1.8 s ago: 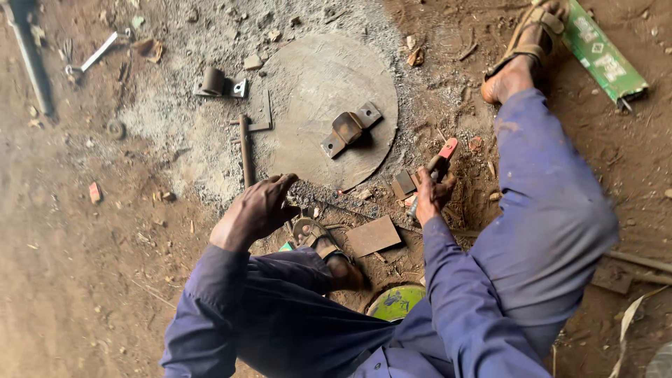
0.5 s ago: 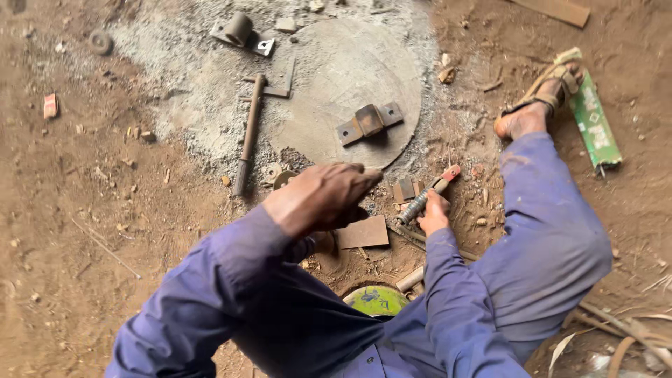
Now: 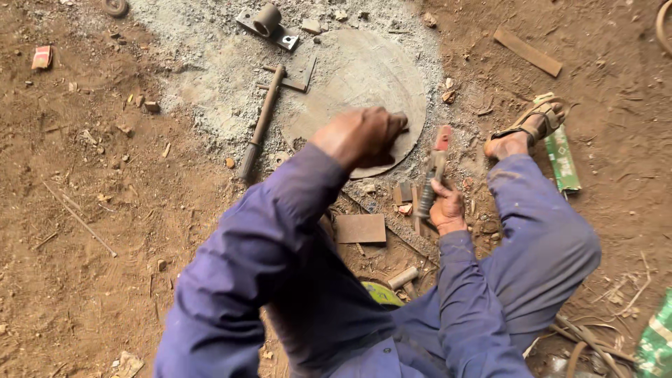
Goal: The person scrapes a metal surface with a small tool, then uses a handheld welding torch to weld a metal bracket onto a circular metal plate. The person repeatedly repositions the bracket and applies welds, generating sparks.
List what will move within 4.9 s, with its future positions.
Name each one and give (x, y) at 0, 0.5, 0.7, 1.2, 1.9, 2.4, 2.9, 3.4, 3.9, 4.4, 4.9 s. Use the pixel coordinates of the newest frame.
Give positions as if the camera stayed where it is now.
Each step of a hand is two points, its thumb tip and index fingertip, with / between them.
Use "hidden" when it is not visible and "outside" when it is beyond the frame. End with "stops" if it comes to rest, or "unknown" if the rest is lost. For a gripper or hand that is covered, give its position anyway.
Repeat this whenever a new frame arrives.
welding electrode holder with red tip: (435, 170) (488, 149) (517, 116) (527, 111) (476, 158) (471, 164) (457, 145) (454, 141) stops
left hand: (392, 154)/(389, 132) (388, 141)/(383, 131) (385, 141)/(386, 131) (383, 176)/(387, 144) (356, 186)/(352, 162) (366, 153)/(363, 132) (383, 130)/(376, 100) (394, 136)/(383, 107) stops
right hand: (436, 182)/(436, 177) (468, 157)/(499, 152) (492, 134)/(534, 127) (507, 137)/(533, 114) (458, 173)/(453, 175) (451, 179)/(448, 183) (441, 174)/(443, 176) (443, 176)/(446, 175) (443, 175)/(446, 176) (444, 175)/(446, 176) (451, 173)/(451, 176)

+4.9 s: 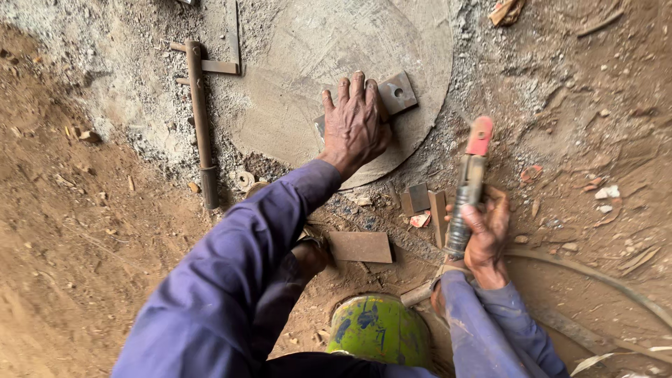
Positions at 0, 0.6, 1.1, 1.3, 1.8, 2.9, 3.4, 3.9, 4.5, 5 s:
welding electrode holder with red tip: (470, 185) (489, 157) stops
rusty metal bracket with sleeve and two holes: (373, 107) (354, 123) (354, 123) (351, 128) (356, 126) (341, 118) (341, 118) (364, 111) stops
left hand: (383, 128)/(368, 78) (270, 190)/(265, 163) (283, 225)/(277, 205) (276, 230)/(271, 213) (279, 232)/(275, 216) (279, 222)/(273, 203) (311, 174)/(302, 150) (369, 137)/(351, 88) (368, 130)/(350, 90) (368, 129)/(349, 90)
right hand: (468, 207)/(480, 188) (498, 195)/(503, 196) (413, 135)/(404, 103) (396, 133)/(385, 97) (393, 136)/(379, 100) (442, 145)/(449, 118) (521, 171)/(518, 175) (521, 167)/(479, 161) (511, 167)/(476, 161) (508, 169)/(471, 164)

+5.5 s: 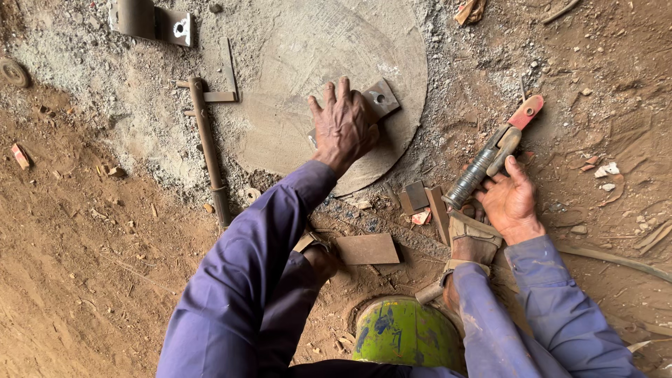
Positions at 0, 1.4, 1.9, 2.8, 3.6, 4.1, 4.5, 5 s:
rusty metal bracket with sleeve and two holes: (361, 111) (357, 105) (360, 99) (366, 101) (377, 94) (368, 86) (365, 95) (361, 107)
left hand: (375, 132)/(351, 93) (333, 67)/(334, 68) (379, 114)/(359, 64) (378, 115)/(357, 73) (373, 83)/(379, 66) (402, 65)/(392, 42) (390, 48)/(391, 44) (355, 77)/(353, 81)
right hand: (514, 159)/(481, 156) (521, 153)/(501, 143) (520, 152)/(499, 143) (520, 155)/(497, 147) (523, 159)/(506, 145) (530, 153)/(517, 139) (528, 158)/(511, 144) (523, 155)/(501, 148)

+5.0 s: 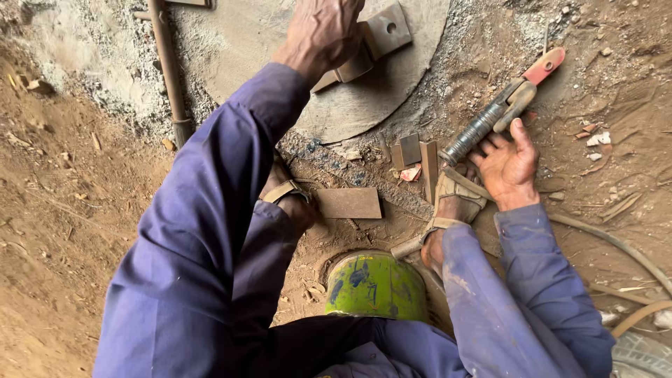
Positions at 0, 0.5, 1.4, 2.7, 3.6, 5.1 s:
welding electrode holder with red tip: (503, 105) (503, 105) (503, 105) (503, 105) (502, 107) (441, 94)
rusty metal bracket with sleeve and two holes: (357, 55) (359, 52) (364, 48) (355, 49) (365, 50) (339, 53)
left hand: (353, 16)/(350, 21) (354, 22)/(355, 7) (378, 65)/(360, 17) (308, 3)/outside (358, 83)/(370, 50) (349, 69)/(346, 63)
right hand: (522, 121)/(495, 113) (516, 123)/(497, 114) (513, 126)/(496, 116) (511, 123)/(497, 111) (500, 115)/(478, 105) (406, 142)/(463, 90)

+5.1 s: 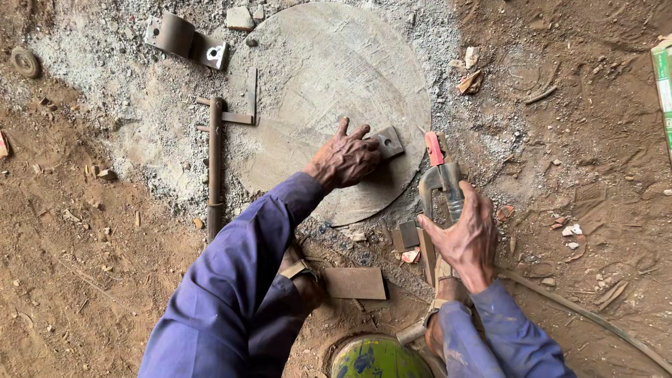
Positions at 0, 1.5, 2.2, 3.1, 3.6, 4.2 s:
welding electrode holder with red tip: (447, 184) (456, 180) (459, 194) (464, 186) (466, 188) (435, 197)
left hand: (376, 162)/(374, 157) (375, 162)/(377, 153) (365, 160)/(359, 162) (381, 152)/(373, 151) (379, 157)/(377, 156) (382, 157)/(397, 147)
right hand: (422, 220)/(467, 182) (431, 214)/(472, 185) (458, 205)/(467, 186) (439, 212)/(479, 183) (449, 215)/(481, 188) (418, 230)/(449, 197)

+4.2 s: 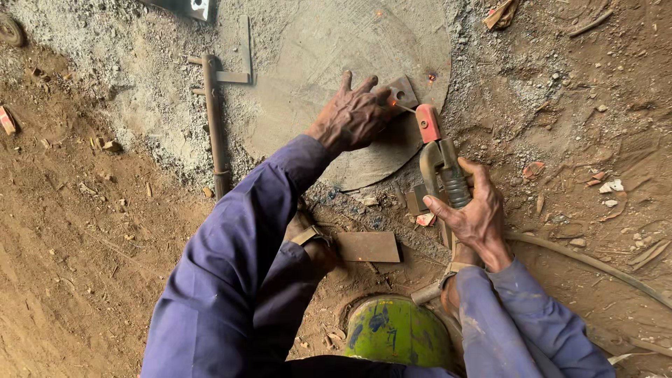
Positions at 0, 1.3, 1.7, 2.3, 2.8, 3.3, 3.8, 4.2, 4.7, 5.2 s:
welding electrode holder with red tip: (444, 163) (446, 166) (442, 164) (489, 154) (482, 155) (483, 153) (485, 157) (496, 156) (444, 164) (433, 162)
rusty metal bracket with sleeve and two holes: (382, 105) hidden hidden (386, 111) (385, 111) (385, 109) (383, 111) (380, 111) (371, 113) (371, 113)
left hand: (385, 120)/(402, 108) (384, 123)/(392, 108) (374, 128)/(375, 124) (375, 132)/(395, 105) (375, 141)/(398, 116) (374, 145)/(385, 129) (385, 135)/(389, 117) (374, 132)/(379, 117) (313, 120)/(319, 94) (306, 119)/(314, 92)
right hand: (426, 200)/(460, 162) (424, 203)/(458, 163) (424, 205)/(456, 164) (471, 179)/(502, 153) (469, 180)/(501, 152) (468, 181)/(502, 152) (471, 183)/(502, 155) (484, 181)/(511, 160) (425, 213)/(466, 168) (416, 215)/(451, 166)

